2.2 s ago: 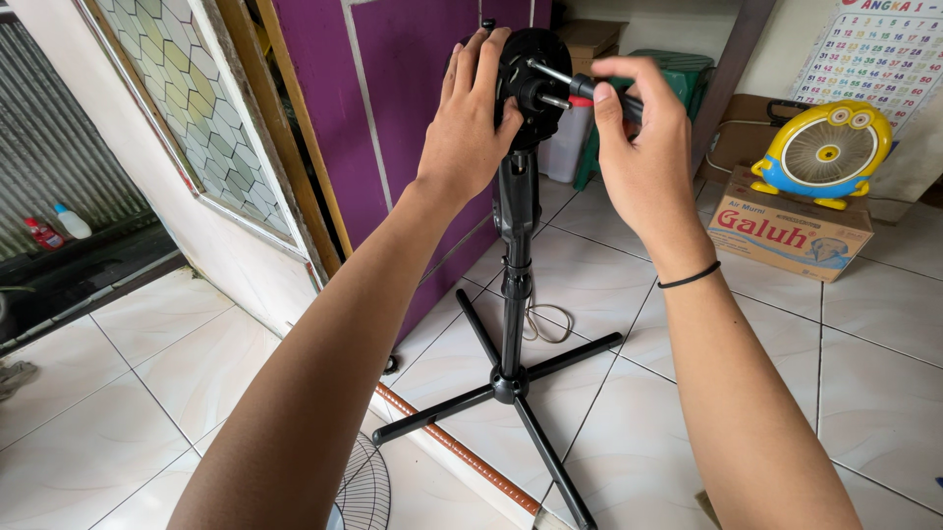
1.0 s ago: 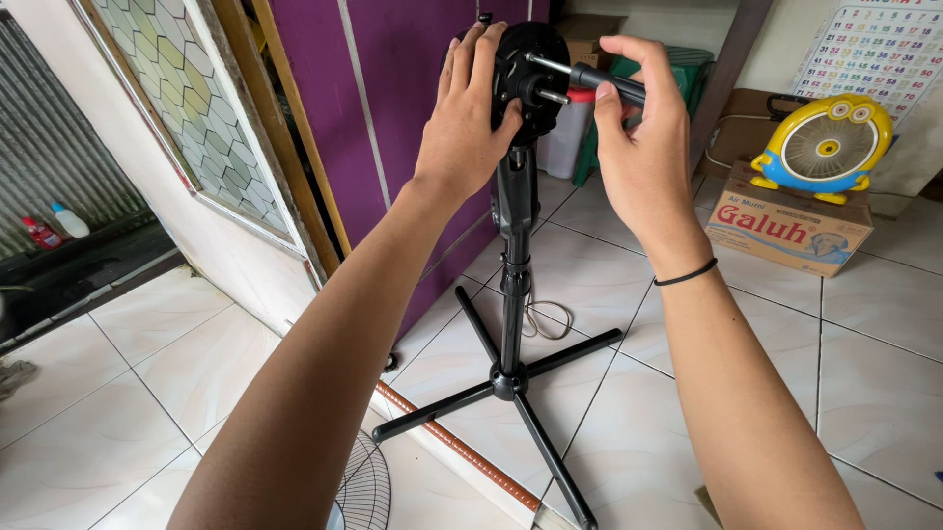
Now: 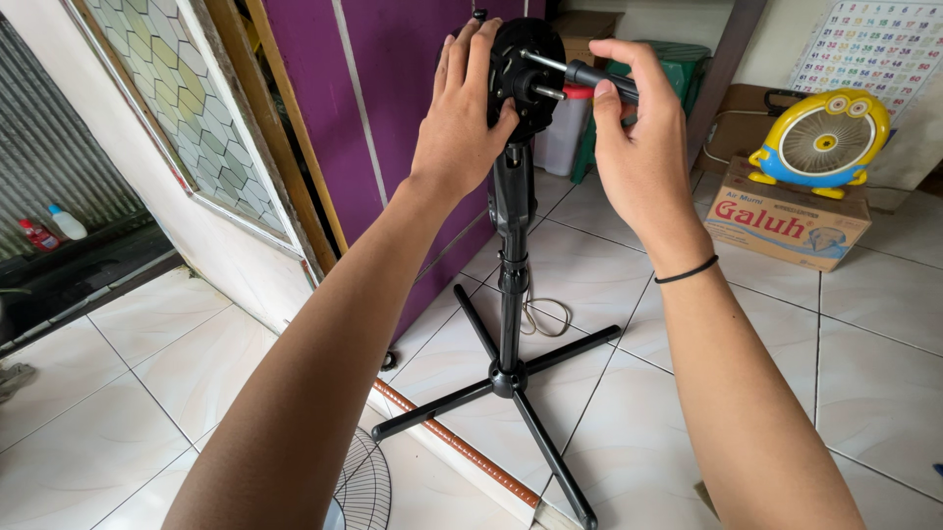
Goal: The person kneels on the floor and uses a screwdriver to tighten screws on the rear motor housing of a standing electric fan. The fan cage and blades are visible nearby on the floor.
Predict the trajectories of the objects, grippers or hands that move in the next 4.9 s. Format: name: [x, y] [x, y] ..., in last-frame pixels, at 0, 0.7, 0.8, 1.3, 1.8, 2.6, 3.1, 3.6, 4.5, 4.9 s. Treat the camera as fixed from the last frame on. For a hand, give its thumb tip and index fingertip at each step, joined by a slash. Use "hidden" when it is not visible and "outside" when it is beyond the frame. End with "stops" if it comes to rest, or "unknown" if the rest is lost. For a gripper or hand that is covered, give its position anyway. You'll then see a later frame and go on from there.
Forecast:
right hand: [596, 72]/[590, 47] [586, 81]/[587, 57] [587, 80]/[581, 65] [603, 67]/[603, 25] [592, 80]/[586, 50] [584, 82]/[583, 51] [588, 71]/[584, 45] [597, 82]/[599, 33] [598, 77]/[593, 54] [593, 80]/[590, 48]

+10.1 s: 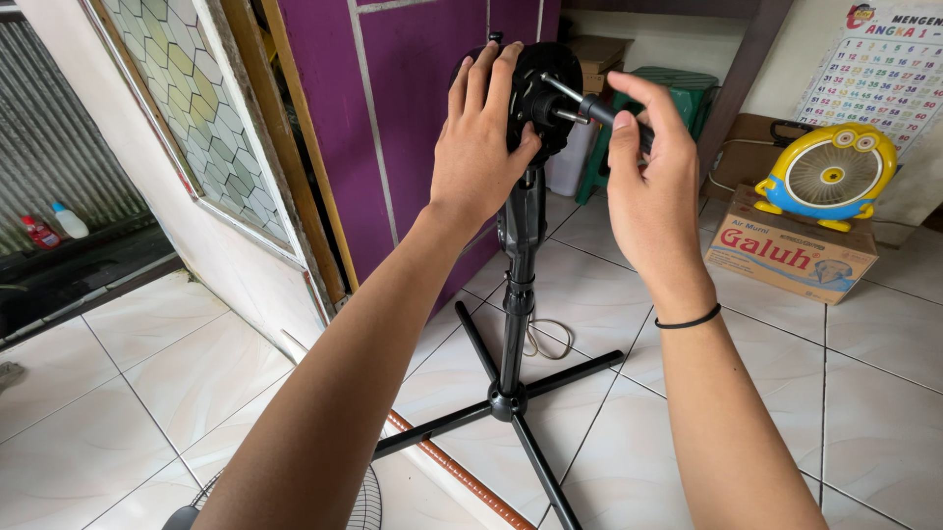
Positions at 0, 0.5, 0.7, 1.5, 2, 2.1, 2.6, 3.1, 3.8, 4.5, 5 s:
black-handled screwdriver: [595, 109] [595, 111] [594, 108] [593, 110] [598, 96] [600, 89] [603, 78] [600, 92] [598, 92] [595, 90] [591, 96]
right hand: [617, 115]/[609, 81] [613, 116]/[603, 92] [609, 119]/[607, 89] [616, 109]/[606, 92] [615, 99]/[608, 83] [621, 82]/[616, 70] [619, 63]/[614, 47] [611, 92]/[609, 76] [610, 89]/[612, 79] [606, 91]/[607, 60] [603, 97]/[604, 75]

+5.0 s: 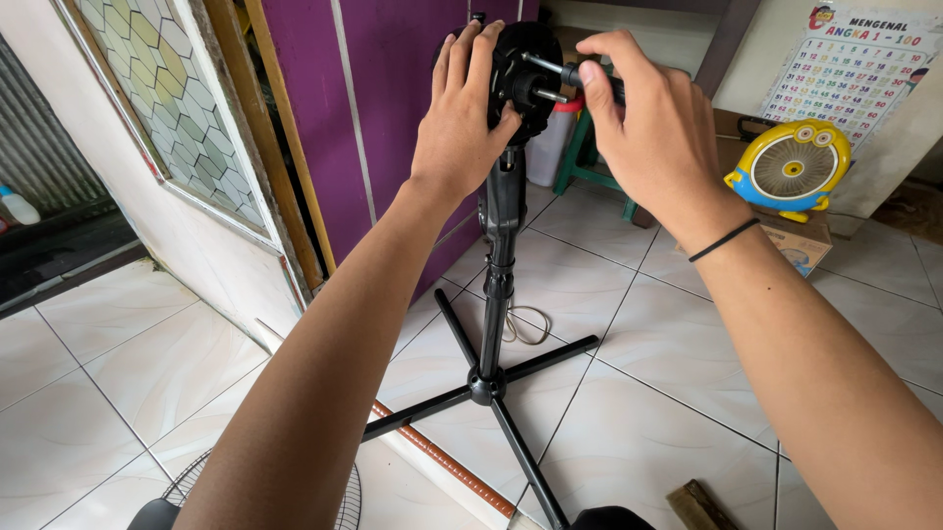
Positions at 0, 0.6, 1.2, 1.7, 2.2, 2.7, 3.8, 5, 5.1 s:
black-handled screwdriver: [573, 75] [574, 72] [579, 65] [579, 70] [580, 64] [583, 74] [591, 83] [588, 71] [588, 71]
right hand: [585, 76]/[586, 54] [586, 71]/[588, 57] [592, 66]/[593, 57] [597, 63]/[597, 61] [594, 68]/[595, 51] [594, 70]/[593, 61] [607, 77]/[602, 70] [597, 81]/[601, 63] [600, 69]/[604, 54]

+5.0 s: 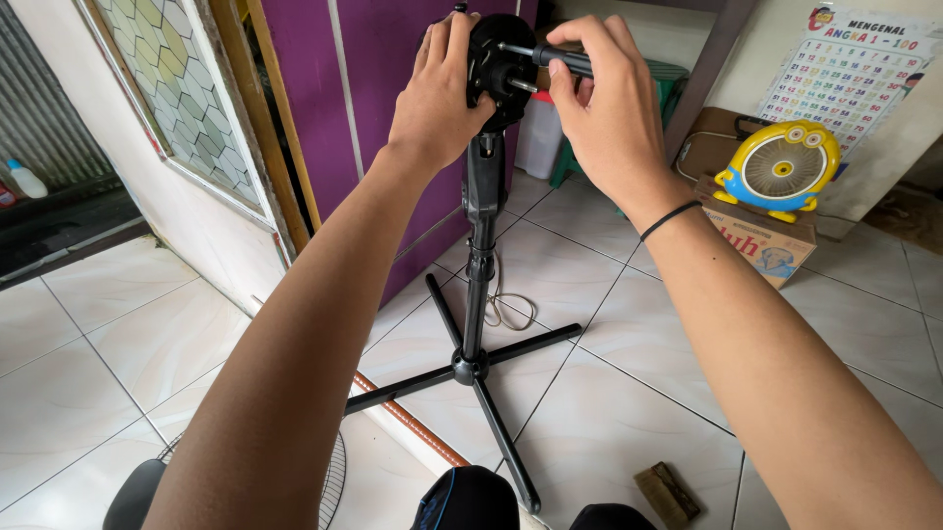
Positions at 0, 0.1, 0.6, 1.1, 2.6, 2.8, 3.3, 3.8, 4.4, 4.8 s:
black-handled screwdriver: [547, 56] [546, 56] [550, 54] [549, 62] [540, 71] stops
right hand: [555, 65]/[559, 48] [557, 54]/[561, 40] [565, 34]/[568, 26] [567, 45]/[571, 28] [557, 81]/[570, 29] [558, 77]/[554, 51] [557, 80]/[562, 39] [552, 81]/[552, 50] [557, 82]/[549, 59] [551, 83]/[559, 38]

